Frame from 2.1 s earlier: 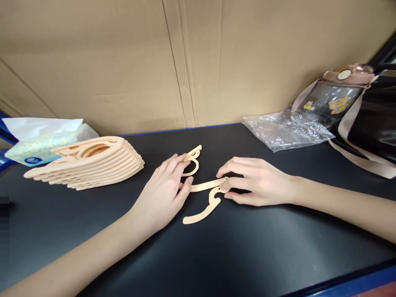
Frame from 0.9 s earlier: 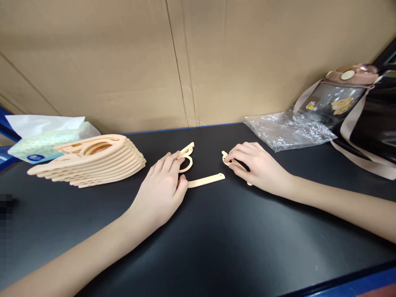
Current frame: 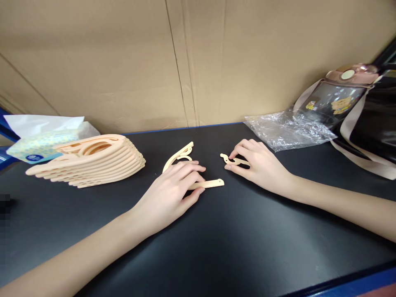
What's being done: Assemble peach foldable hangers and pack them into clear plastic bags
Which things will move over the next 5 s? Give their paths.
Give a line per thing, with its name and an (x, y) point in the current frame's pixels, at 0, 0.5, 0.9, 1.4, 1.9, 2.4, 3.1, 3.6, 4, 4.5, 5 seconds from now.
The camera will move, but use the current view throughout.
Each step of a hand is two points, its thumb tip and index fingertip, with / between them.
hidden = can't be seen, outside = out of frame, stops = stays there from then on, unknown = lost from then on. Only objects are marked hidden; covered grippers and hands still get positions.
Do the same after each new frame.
peach foldable hanger body: (179, 162) (179, 167) (178, 168) (173, 169) stops
peach hanger arm extension piece: (235, 162) (229, 163) (232, 167) (231, 165) (234, 168) (228, 174) (229, 178) (229, 181) (229, 187) (228, 181) (229, 183)
left hand: (201, 187)/(205, 185) (201, 189)/(205, 187) (199, 190)/(202, 190) (205, 193)/(201, 190) (203, 189)/(205, 186) (202, 188)/(205, 186) (202, 190)/(204, 191) (204, 191)/(203, 193) (202, 191)/(204, 193) stops
right hand: (227, 165)/(232, 162) (232, 163)/(233, 168) (230, 167)/(235, 170) (233, 165)/(236, 169) (232, 170)/(236, 172) (227, 177)/(229, 179) (228, 182)/(228, 187) (225, 193)/(225, 189) (225, 191)/(232, 192) (227, 185)/(229, 188) (223, 190)/(230, 189)

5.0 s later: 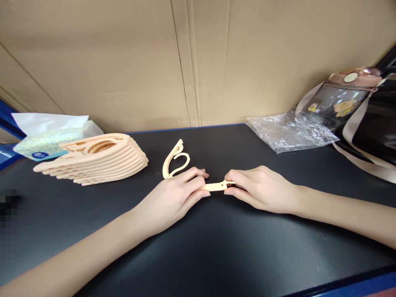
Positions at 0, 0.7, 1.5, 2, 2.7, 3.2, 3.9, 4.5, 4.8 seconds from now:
peach hanger arm extension piece: (231, 183) (233, 184) (229, 186) (228, 191) (232, 191) (235, 191) stops
left hand: (206, 191)/(209, 191) (206, 191)/(205, 197) (207, 191)/(203, 199) (207, 192)/(203, 200) (208, 192)/(203, 201) (209, 192)/(204, 199) stops
right hand: (226, 190)/(233, 189) (227, 189)/(234, 191) (228, 191)/(234, 190) (230, 189)/(236, 188) (224, 198)/(236, 190) (225, 193)/(237, 190) (227, 191)/(237, 191) stops

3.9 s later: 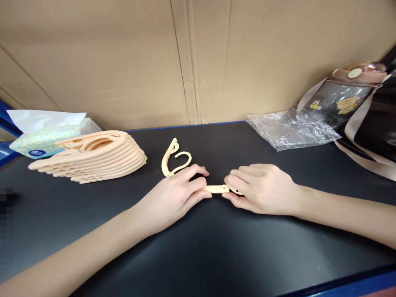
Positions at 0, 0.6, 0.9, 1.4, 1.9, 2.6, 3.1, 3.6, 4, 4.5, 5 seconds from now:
peach foldable hanger body: (178, 169) (178, 169) (178, 169) (177, 169) (177, 169) (180, 169) (190, 182) (189, 179) (189, 177) (192, 176) (197, 174)
peach hanger arm extension piece: (235, 190) (235, 190) (236, 190) (237, 189) (237, 183) (236, 177) (234, 173) (219, 171) (210, 177) (216, 181) (224, 177)
left hand: (208, 191)/(203, 198) (209, 192)/(203, 198) (209, 191)/(204, 197) (209, 192)/(203, 196) (203, 190)/(208, 188) (201, 188)/(212, 187) (182, 171)/(189, 164) (181, 172)/(190, 160) (181, 172)/(193, 160) (184, 172)/(195, 160) (180, 173)/(198, 158)
right hand: (226, 189)/(237, 189) (227, 188)/(237, 190) (227, 188)/(237, 191) (227, 188)/(237, 191) (226, 188)/(231, 184) (233, 178)/(228, 181) (227, 176)/(231, 175) (224, 195)/(219, 181) (233, 191)/(218, 188) (235, 187)/(215, 188) (232, 182)/(216, 179)

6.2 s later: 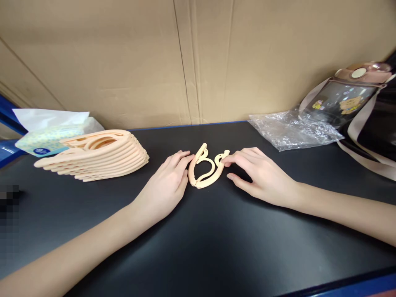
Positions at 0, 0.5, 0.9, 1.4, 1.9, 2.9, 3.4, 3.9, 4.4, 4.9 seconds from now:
peach foldable hanger body: (205, 171) (209, 174) (212, 174) (215, 177) (214, 181) (213, 174) (213, 175) (214, 178) (206, 164) (63, 107)
peach hanger arm extension piece: (218, 160) (216, 160) (215, 158) (206, 165) (201, 172) hidden hidden hidden hidden hidden
left hand: (187, 171)/(195, 157) (192, 172)/(199, 163) (197, 176)/(198, 158) (212, 193)/(199, 155) (213, 199)/(207, 157) (211, 192)/(207, 156) (212, 193)/(208, 154) (211, 193)/(212, 158) (203, 180)/(207, 144) (81, 121)/(81, 93)
right hand: (231, 174)/(224, 167) (233, 173)/(224, 168) (226, 179)/(223, 166) (225, 201)/(217, 172) (227, 199)/(214, 168) (231, 171)/(234, 179) (231, 175)/(230, 181) (232, 182)/(230, 186) (243, 139)/(228, 162) (233, 151)/(224, 169)

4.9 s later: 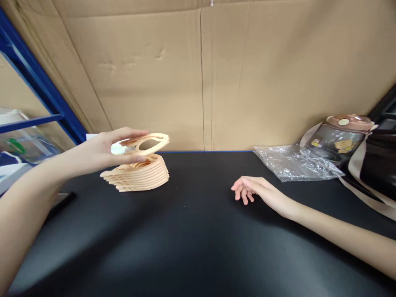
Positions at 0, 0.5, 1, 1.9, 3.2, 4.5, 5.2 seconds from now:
peach foldable hanger body: (144, 144) (136, 158) stops
clear plastic bag: (297, 163) (297, 163) (297, 163) (297, 163) (297, 163) (294, 160) (252, 168)
left hand: (150, 153)/(147, 134) (142, 162)/(142, 149) (140, 162)/(142, 150) (143, 162)/(144, 152) (206, 208)/(214, 185) (208, 210)/(214, 189) (204, 202)/(206, 171)
right hand: (240, 178)/(233, 192) (237, 183)/(233, 195) (236, 185)/(233, 196) (236, 186)/(233, 196) (236, 188)/(233, 196) (282, 168)/(285, 171) (254, 186)/(253, 191)

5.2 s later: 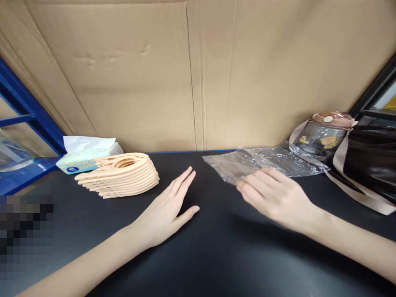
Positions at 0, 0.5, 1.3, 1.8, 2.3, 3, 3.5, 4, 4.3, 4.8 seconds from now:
clear plastic bag: (243, 167) (236, 185) (245, 203) (232, 207) (224, 202) (219, 212) (218, 211) (215, 216) (214, 215) (216, 218)
left hand: (195, 205)/(196, 172) (190, 196)/(194, 182) (195, 202)/(194, 186) (191, 202)/(193, 178) (190, 221)/(187, 180) (191, 224)/(190, 180) (186, 211)/(190, 177) (190, 199)/(188, 174) stops
right hand: (245, 186)/(245, 192) (237, 229)/(234, 231) (230, 265)/(232, 263) (245, 171)/(242, 173) (234, 185)/(236, 187) (233, 231)/(214, 194) (236, 239)/(215, 193) (230, 223)/(223, 209) (241, 203)/(246, 213) (253, 175)/(260, 195)

